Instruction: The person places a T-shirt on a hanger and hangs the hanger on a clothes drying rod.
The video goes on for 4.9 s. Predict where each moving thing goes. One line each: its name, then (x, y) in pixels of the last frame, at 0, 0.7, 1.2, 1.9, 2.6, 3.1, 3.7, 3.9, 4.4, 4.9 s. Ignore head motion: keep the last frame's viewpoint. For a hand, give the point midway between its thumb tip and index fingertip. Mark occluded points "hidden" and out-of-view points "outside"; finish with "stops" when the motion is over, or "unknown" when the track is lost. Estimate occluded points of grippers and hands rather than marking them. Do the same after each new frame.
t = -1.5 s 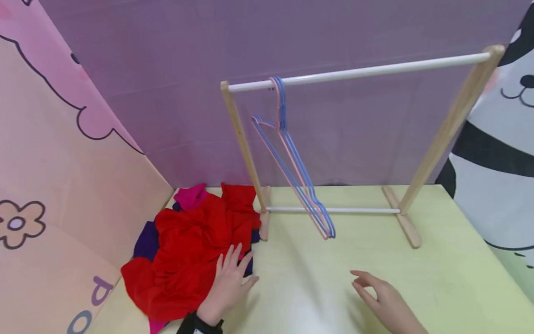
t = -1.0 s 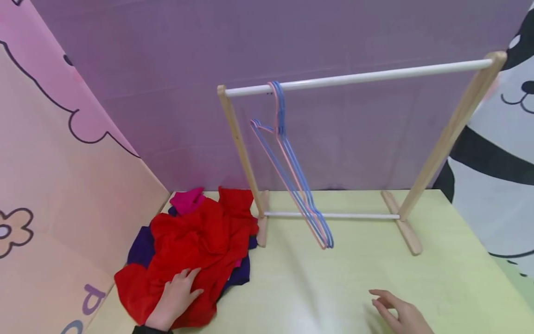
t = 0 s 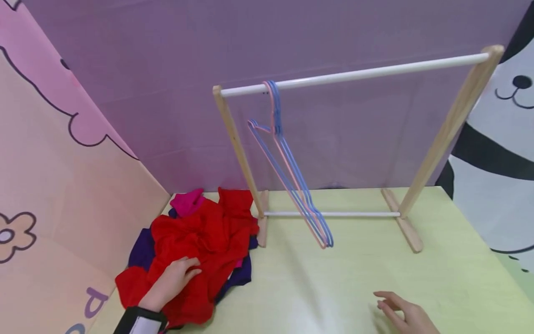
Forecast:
red T-shirt: (196, 250) (203, 240) (205, 234) (207, 226) (249, 230) (308, 238) (314, 263) (309, 274) (306, 279) (310, 280)
left hand: (202, 271) (200, 235) (199, 211) (201, 185) (265, 176) (325, 179) (310, 221) (300, 234) (283, 245) (290, 269)
right hand: (377, 298) (377, 297) (379, 298) (381, 296) (355, 278) (348, 268) (381, 260) (373, 262) (360, 271) (359, 270)

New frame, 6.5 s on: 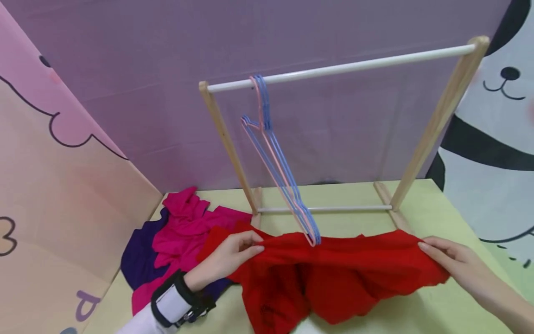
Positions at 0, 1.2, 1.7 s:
red T-shirt: (325, 272) (325, 285) hidden
left hand: (266, 247) (282, 265) unknown
right hand: (415, 245) (355, 235) unknown

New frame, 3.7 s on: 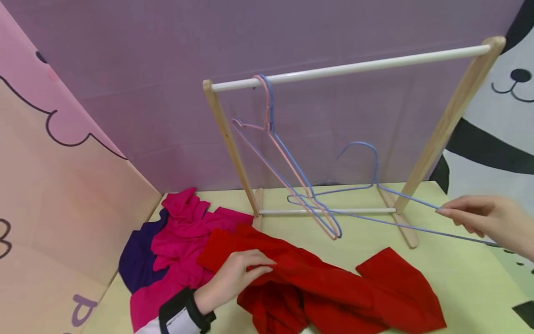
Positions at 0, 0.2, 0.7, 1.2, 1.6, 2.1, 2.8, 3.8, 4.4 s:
blue wire hanger: (377, 201) (391, 219) (410, 242) (400, 251) (390, 249) (378, 255) (333, 259) (292, 250) (284, 258)
left hand: (275, 267) (274, 264) (268, 259) (272, 269) (270, 267) (277, 266) (280, 264) (284, 249) (275, 258)
right hand: (441, 213) (457, 224) (477, 238) (464, 248) (452, 252) (439, 255) (391, 262) (346, 263) (352, 264)

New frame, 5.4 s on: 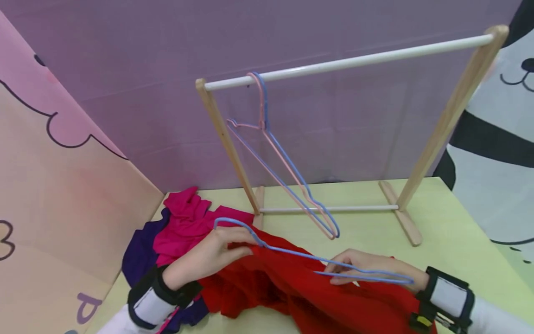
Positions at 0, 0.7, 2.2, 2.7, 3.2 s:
blue wire hanger: (267, 248) (255, 243) (292, 260) (286, 254) (299, 262)
left hand: (258, 252) (245, 248) (282, 258) (278, 253) (288, 259)
right hand: (333, 282) (371, 281) (346, 263) (362, 273) (347, 276)

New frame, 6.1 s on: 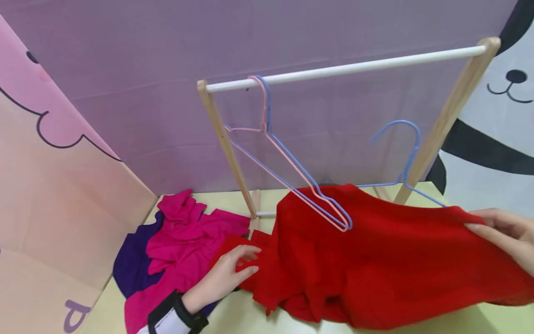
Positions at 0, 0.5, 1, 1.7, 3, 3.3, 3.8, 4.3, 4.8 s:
red T-shirt: (375, 260) hidden hidden (398, 204) stops
blue wire hanger: (403, 187) hidden hidden (428, 120) stops
magenta T-shirt: (184, 252) (184, 252) (184, 252) (184, 252) (184, 252) (197, 247) (196, 247) (198, 246) (209, 234)
left hand: (261, 260) (260, 260) (259, 261) (260, 263) (201, 257) (194, 268) (194, 276) (191, 264) (193, 225)

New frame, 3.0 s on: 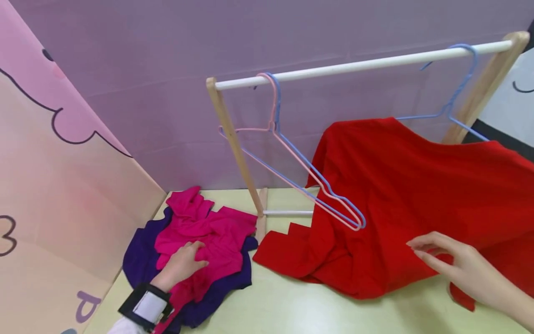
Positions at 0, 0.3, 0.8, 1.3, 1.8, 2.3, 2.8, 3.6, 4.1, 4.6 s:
magenta T-shirt: (204, 246) (204, 246) (203, 246) (204, 245) (211, 235) (238, 218) (260, 216) (304, 254) (305, 268) (303, 270)
left hand: (208, 255) (201, 265) (201, 273) (198, 261) (201, 223) (218, 191) (246, 171) (302, 200) (301, 222) (294, 227)
right hand: (415, 249) (414, 260) (413, 274) (417, 280) (423, 282) (425, 283) (421, 280) (384, 282) (344, 286) (340, 278)

